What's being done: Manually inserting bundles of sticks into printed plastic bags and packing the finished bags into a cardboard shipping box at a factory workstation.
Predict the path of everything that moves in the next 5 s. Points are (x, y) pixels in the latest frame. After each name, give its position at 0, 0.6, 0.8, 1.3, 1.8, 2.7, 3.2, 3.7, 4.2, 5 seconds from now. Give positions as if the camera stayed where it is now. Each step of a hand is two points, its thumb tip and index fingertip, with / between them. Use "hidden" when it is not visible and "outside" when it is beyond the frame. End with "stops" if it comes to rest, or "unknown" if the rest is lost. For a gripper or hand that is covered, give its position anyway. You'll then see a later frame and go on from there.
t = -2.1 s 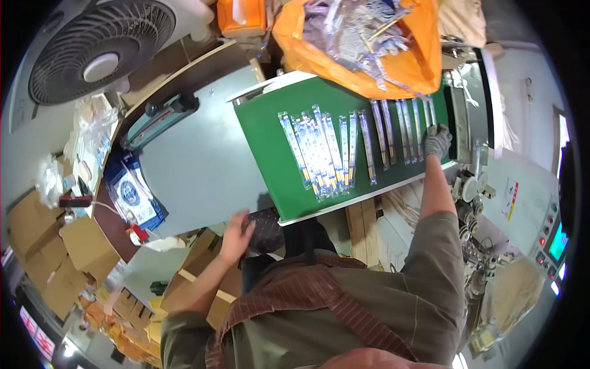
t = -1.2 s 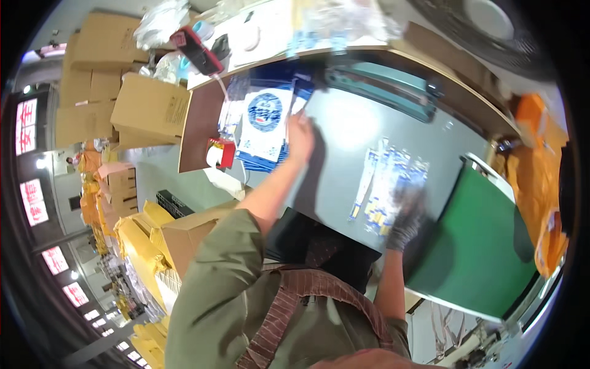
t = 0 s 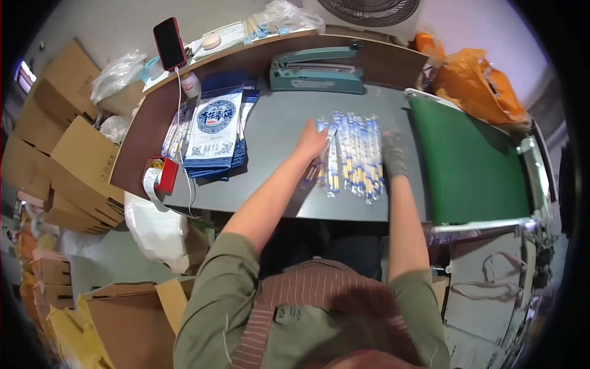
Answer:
bundle of wrapped chopsticks: (355, 155) (370, 133) (392, 112) (331, 210) (308, 209) (352, 224) (325, 220) (324, 222) (330, 122) hidden
blue and white printed plastic bag: (215, 125) (215, 125) (215, 125) (215, 125) (222, 123) (305, 148) (284, 155) (302, 170) (333, 124) (322, 69)
left hand: (326, 130)/(315, 121) (395, 159)/(357, 90) (398, 168)/(360, 91) (342, 229)/(352, 217) (211, 162)/(212, 158) (326, 192)/(329, 186) (306, 178)/(309, 171) (309, 229)/(312, 202) (307, 119)/(302, 117) (273, 57)/(288, 41)
right hand: (385, 134)/(390, 133) (363, 133)/(361, 119) (377, 131)/(376, 108) (327, 171)/(320, 168) (306, 169)/(301, 174) (360, 181)/(350, 183) (309, 183)/(308, 181) (340, 228)/(352, 216) (349, 111)/(351, 109) (361, 55)/(347, 45)

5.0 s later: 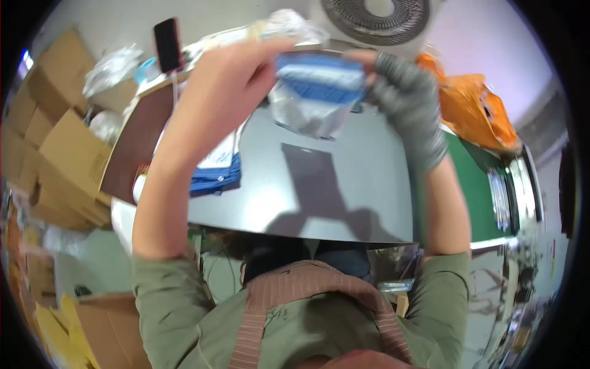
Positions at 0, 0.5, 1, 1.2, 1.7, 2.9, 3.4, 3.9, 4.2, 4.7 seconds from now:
bundle of wrapped chopsticks: (500, 198) (500, 198) (500, 198) (500, 198) (498, 183) (336, 210) (277, 227) (267, 206) (278, 229) (363, 258)
blue and white printed plastic bag: (315, 92) (295, 167) (283, 151) stops
blue and white printed plastic bag: (219, 152) (219, 152) (219, 152) (219, 152) (219, 152) (219, 152) (211, 139) (227, 177) (220, 169) (330, 169)
left hand: (268, 83)/(285, 65) (313, 228)/(321, 202) (354, 230)/(368, 205) (353, 234)/(367, 212) (351, 233)/(364, 208) (364, 237)/(370, 220) (201, 186)/(204, 173) (230, 239)/(227, 218) (221, 217)/(219, 206) (327, 208)/(333, 201)
right hand: (360, 85)/(345, 72) (429, 202)/(438, 189) (473, 230)/(478, 242) (477, 235)/(481, 246) (479, 190)/(498, 188) (360, 188)/(393, 142) (311, 201)/(311, 205) (315, 194)/(315, 200) (318, 203)/(318, 208) (363, 223)/(359, 225)

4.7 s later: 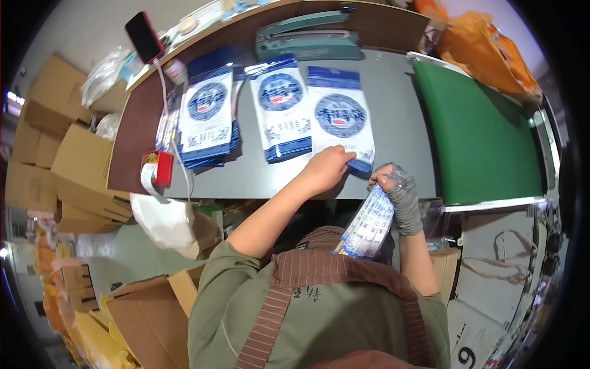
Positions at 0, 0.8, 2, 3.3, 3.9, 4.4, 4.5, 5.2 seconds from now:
bundle of wrapped chopsticks: (370, 220) (356, 213) (339, 232) hidden hidden hidden hidden hidden
blue and white printed plastic bag: (281, 107) (281, 107) (281, 107) (281, 107) (281, 107) (233, 222) (219, 228) (226, 327)
blue and white printed plastic bag: (340, 120) (354, 118) (359, 161) (305, 30) (286, 102) (252, 180) (228, 190) (203, 312)
left hand: (341, 163)/(347, 155) (348, 170)/(354, 159) (330, 210)/(335, 202) (258, 37)/(254, 32) (257, 120)/(258, 113) (296, 281)/(270, 269) (207, 300)/(172, 282) (207, 320)/(211, 317)
right hand: (379, 177)/(376, 179) (344, 169)/(339, 169) (376, 217)/(379, 200) (327, 25)/(309, 8) (347, 116)/(334, 132) (260, 205)/(262, 206) (214, 227)/(218, 222) (187, 259)/(174, 252)

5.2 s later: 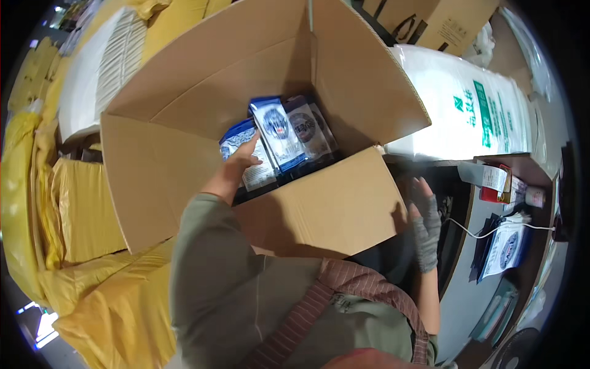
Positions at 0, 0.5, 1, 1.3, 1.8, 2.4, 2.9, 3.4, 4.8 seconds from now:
blue and white printed plastic bag: (505, 247) (505, 247) (505, 247) (505, 247) (505, 247) (505, 247) (505, 247) (505, 247) (461, 306)
open cardboard shipping box: (263, 138) (266, 154) (269, 167) (285, 146) hidden hidden (448, 316) stops
left hand: (264, 137)/(263, 136) (310, 226)/(307, 174) (304, 215)/(319, 181) (335, 204)/(358, 199) (424, 349)/(434, 340) (441, 346)/(452, 329) (446, 365)/(469, 338) (429, 353)/(444, 348) (434, 325)/(434, 320)
right hand: (411, 204)/(419, 179) (378, 223)/(374, 216) (379, 283)/(392, 263) (410, 368)/(422, 366) outside (426, 356)/(430, 358) (454, 346)/(456, 342) (456, 356)/(465, 358) (432, 353)/(431, 345)

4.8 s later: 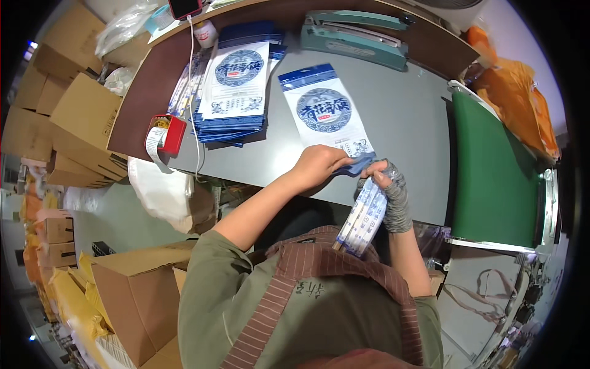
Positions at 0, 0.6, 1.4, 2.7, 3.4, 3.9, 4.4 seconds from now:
bundle of wrapped chopsticks: (363, 214) (337, 205) (354, 214) hidden hidden hidden hidden
bundle of wrapped chopsticks: hidden hidden (522, 199) (522, 199) (522, 199) (522, 199) (492, 196)
blue and white printed plastic bag: (326, 118) (330, 118) (361, 159) (318, 111) stops
open cardboard shipping box: (143, 300) (143, 300) (143, 300) (184, 314) (183, 316) hidden hidden
left hand: (348, 164)/(345, 161) (336, 185)/(343, 176) (327, 205)/(329, 190) (251, 272)/(248, 270) (215, 252)/(217, 249) (359, 199)/(371, 174) (457, 161)/(443, 159)
right hand: (376, 173)/(368, 173) (333, 203)/(335, 184) (387, 215)/(386, 197) (329, 173)/(326, 169) (341, 177)/(339, 172) (495, 179)/(499, 173) (511, 188)/(518, 187)

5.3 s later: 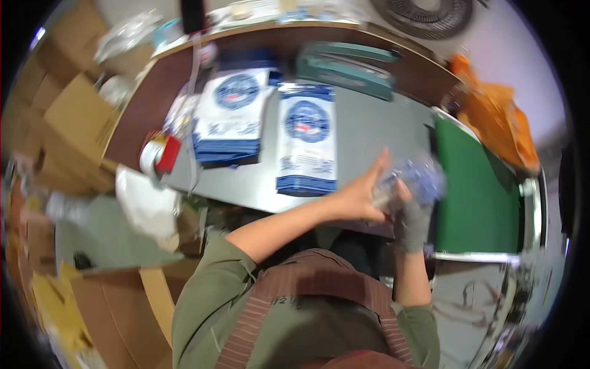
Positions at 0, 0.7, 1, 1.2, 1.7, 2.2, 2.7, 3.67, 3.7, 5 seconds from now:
bundle of wrapped chopsticks: (407, 184) (338, 232) (341, 233) (344, 235) (348, 237) (352, 234) (356, 240) (354, 238) (352, 239) hidden
blue and white printed plastic bag: (234, 101) (237, 105) (239, 100) (241, 99) (239, 100) (241, 101) (222, 118) (353, 150) (351, 149) (410, 178)
left hand: (385, 219)/(392, 168) (239, 143)/(229, 137) (241, 137)/(236, 131) (243, 139)/(240, 133) (246, 136)/(236, 130) (239, 158)/(242, 139) (244, 143)/(236, 144) (356, 194)/(364, 185) (358, 196)/(367, 186) (412, 140)/(418, 136)
right hand: (394, 187)/(416, 154) (346, 193)/(342, 193) (350, 194)/(346, 193) (355, 196)/(351, 195) (357, 199)/(352, 199) (359, 199)/(355, 198) (369, 200)/(366, 197) (356, 197)/(357, 187) (355, 200)/(357, 189) (477, 168)/(464, 158)

